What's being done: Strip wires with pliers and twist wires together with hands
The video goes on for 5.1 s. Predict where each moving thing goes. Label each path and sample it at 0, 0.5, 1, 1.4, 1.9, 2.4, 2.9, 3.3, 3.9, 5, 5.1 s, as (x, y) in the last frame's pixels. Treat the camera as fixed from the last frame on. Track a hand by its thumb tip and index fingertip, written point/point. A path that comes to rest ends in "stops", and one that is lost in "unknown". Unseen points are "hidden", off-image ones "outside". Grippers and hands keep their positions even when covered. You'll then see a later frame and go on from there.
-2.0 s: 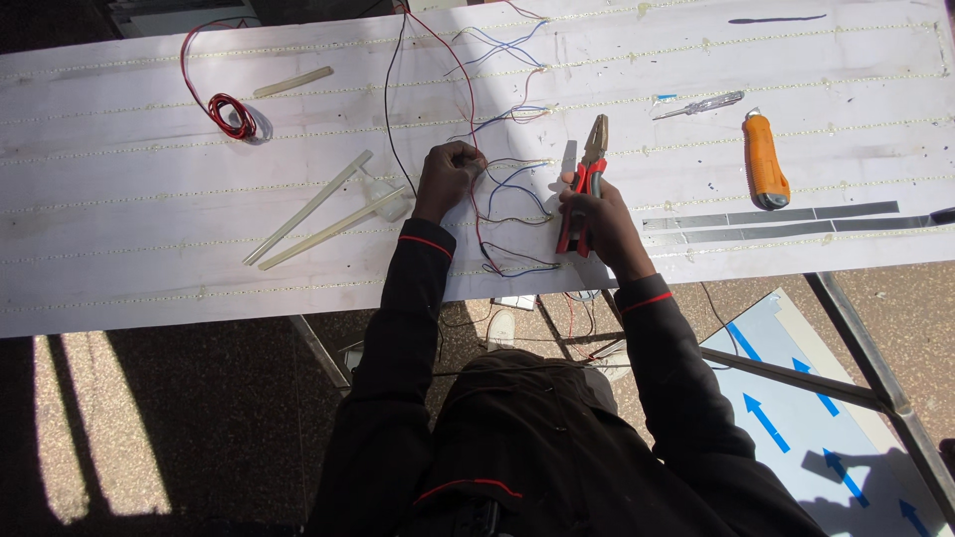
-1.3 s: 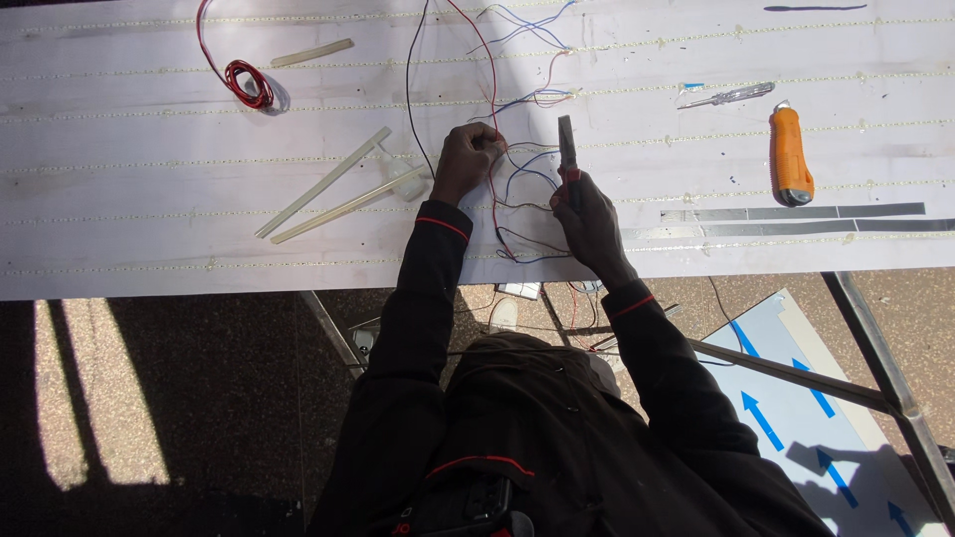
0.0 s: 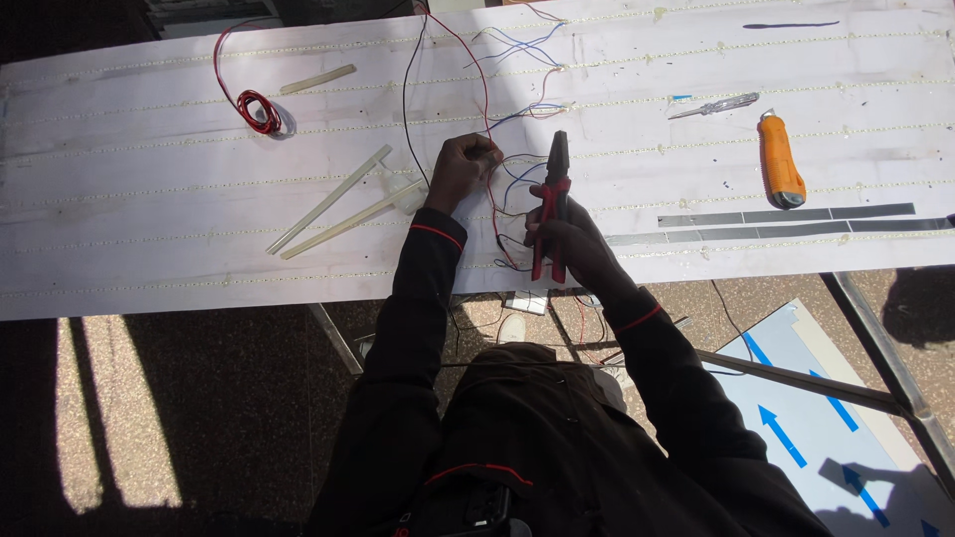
red-handled pliers: (554, 201) (482, 229) (477, 228) (477, 233) (479, 237) (487, 232) (491, 234) (486, 233) (497, 226) (519, 259) (518, 268)
long red wire: (486, 95) (469, 88) (459, 95) (438, 113) (429, 117) (461, 116) (468, 116) (471, 112) (467, 115) (497, 102) (497, 96)
left hand: (502, 155)/(503, 152) (496, 151)/(493, 146) (493, 176)/(491, 170) (478, 179)/(471, 177) (457, 167)/(477, 175) (464, 169)/(484, 179) (470, 168)/(489, 180) (473, 165)/(490, 183) (472, 169)/(492, 179) (502, 152)/(524, 157) (498, 146)/(522, 152)
right hand: (532, 228)/(529, 190) (482, 255)/(459, 227) (469, 248)/(455, 227) (467, 228)/(455, 225) (459, 231)/(459, 230) (464, 229)/(463, 229) (468, 230)/(467, 230) (465, 242)/(465, 230) (476, 222)/(478, 220) (516, 291)/(483, 254) (513, 287)/(480, 255)

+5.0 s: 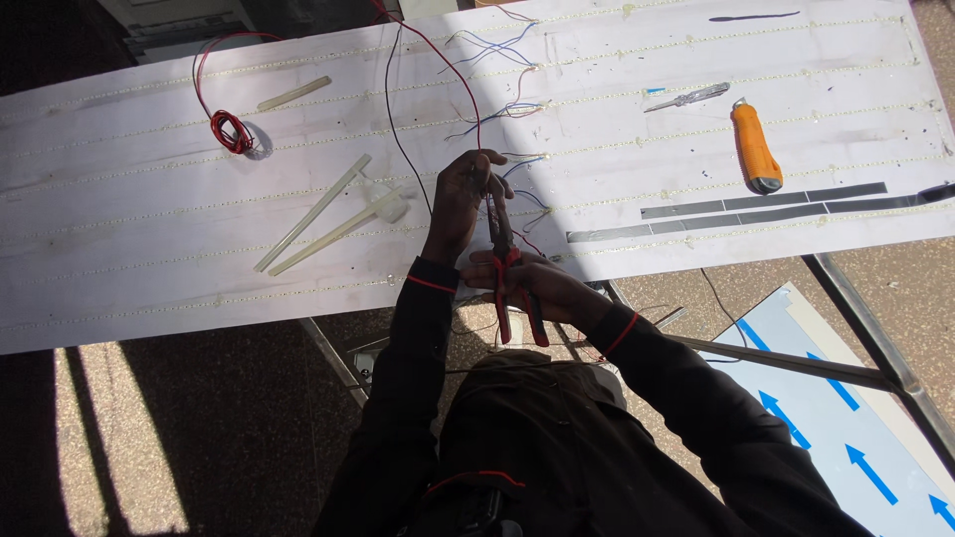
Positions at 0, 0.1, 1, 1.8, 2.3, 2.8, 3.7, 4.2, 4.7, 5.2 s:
red-handled pliers: (507, 261) (507, 270) (636, 163) stops
long red wire: (475, 107) (474, 101) (420, 146) (447, 130) (464, 130) (507, 120) (509, 118) (518, 116) (517, 124) (519, 129)
left hand: (483, 156)/(505, 160) (478, 151)/(503, 155) (409, 192)/(438, 220) (452, 187)/(457, 187) (467, 178)/(477, 190) (507, 169)/(506, 156) (515, 182)/(505, 177) (512, 181)/(507, 177) (499, 185)/(501, 180) (496, 189)/(503, 181)
right hand: (506, 293)/(472, 258) (504, 290)/(470, 259) (565, 162)/(565, 125) (477, 194)/(467, 191) (532, 124)/(525, 128) (528, 161)/(524, 161) (517, 157)/(514, 157) (515, 163)/(510, 160) (559, 141)/(551, 151) (508, 192)/(496, 185)

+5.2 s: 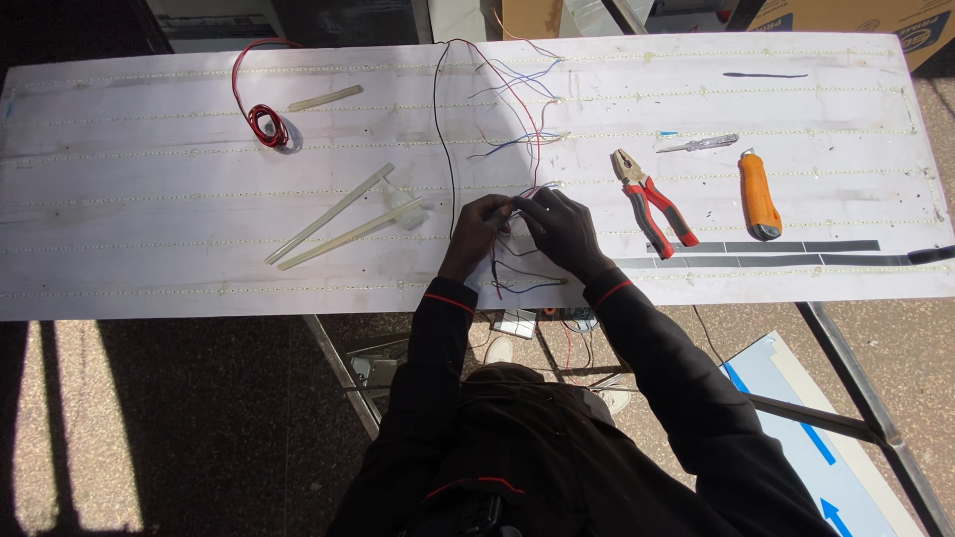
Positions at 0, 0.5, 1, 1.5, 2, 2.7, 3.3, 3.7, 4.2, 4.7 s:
long red wire: (539, 152) (535, 150) (524, 146) (536, 146) (556, 151) (553, 148) (555, 155) (556, 160) (566, 156) (568, 155)
right hand: (523, 210)/(513, 202) (522, 206)/(524, 211) (514, 188)/(512, 189) (515, 203)/(504, 182) (522, 205)/(516, 200) (546, 171)/(537, 161) (524, 213)/(512, 213) (531, 215)/(525, 202) (531, 235)/(518, 208) (525, 200)/(525, 195)

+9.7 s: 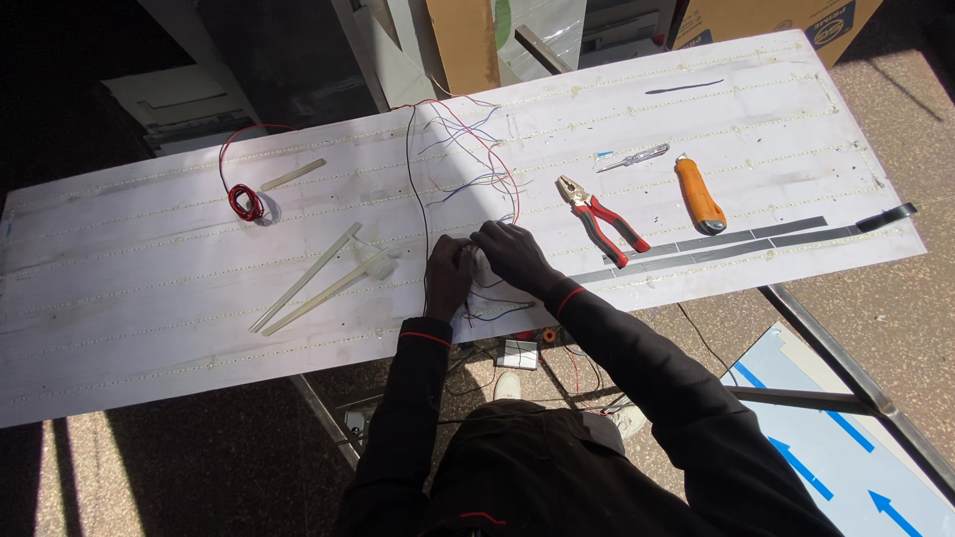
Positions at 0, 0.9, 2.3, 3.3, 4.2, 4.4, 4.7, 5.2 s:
long red wire: (515, 194) (511, 190) (513, 191) (510, 190) (511, 187) (508, 187) (506, 185) (497, 185)

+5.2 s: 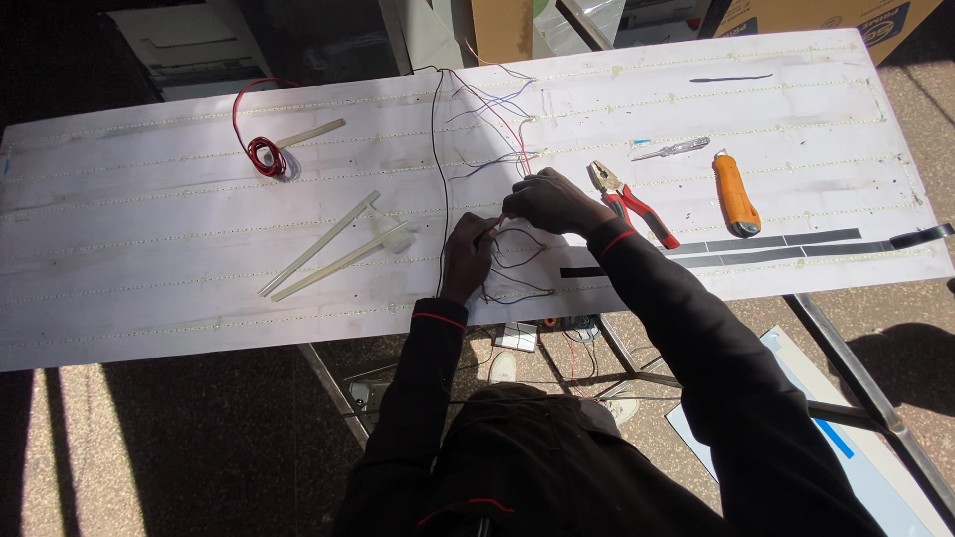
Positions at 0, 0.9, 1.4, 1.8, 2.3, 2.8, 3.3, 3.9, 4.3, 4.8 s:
long red wire: (527, 164) (521, 159) (512, 161) (500, 159) (477, 161) (492, 169) (492, 155) (475, 159) (483, 158) (476, 162)
left hand: (495, 228)/(502, 220) (491, 231)/(497, 215) (488, 230)/(488, 211) (477, 223)/(476, 205) (476, 230)/(474, 213) (484, 231)/(478, 215) (492, 175)/(492, 171) (476, 180)/(477, 173) (486, 185)/(486, 178) (480, 179)/(478, 172)
right hand: (513, 214)/(509, 216) (525, 188)/(514, 187) (515, 160)/(494, 142) (498, 211)/(490, 202) (482, 219)/(470, 210) (611, 226)/(630, 191) (619, 231)/(628, 203) (619, 226)/(633, 203) (576, 242)/(576, 239) (490, 276)/(493, 268)

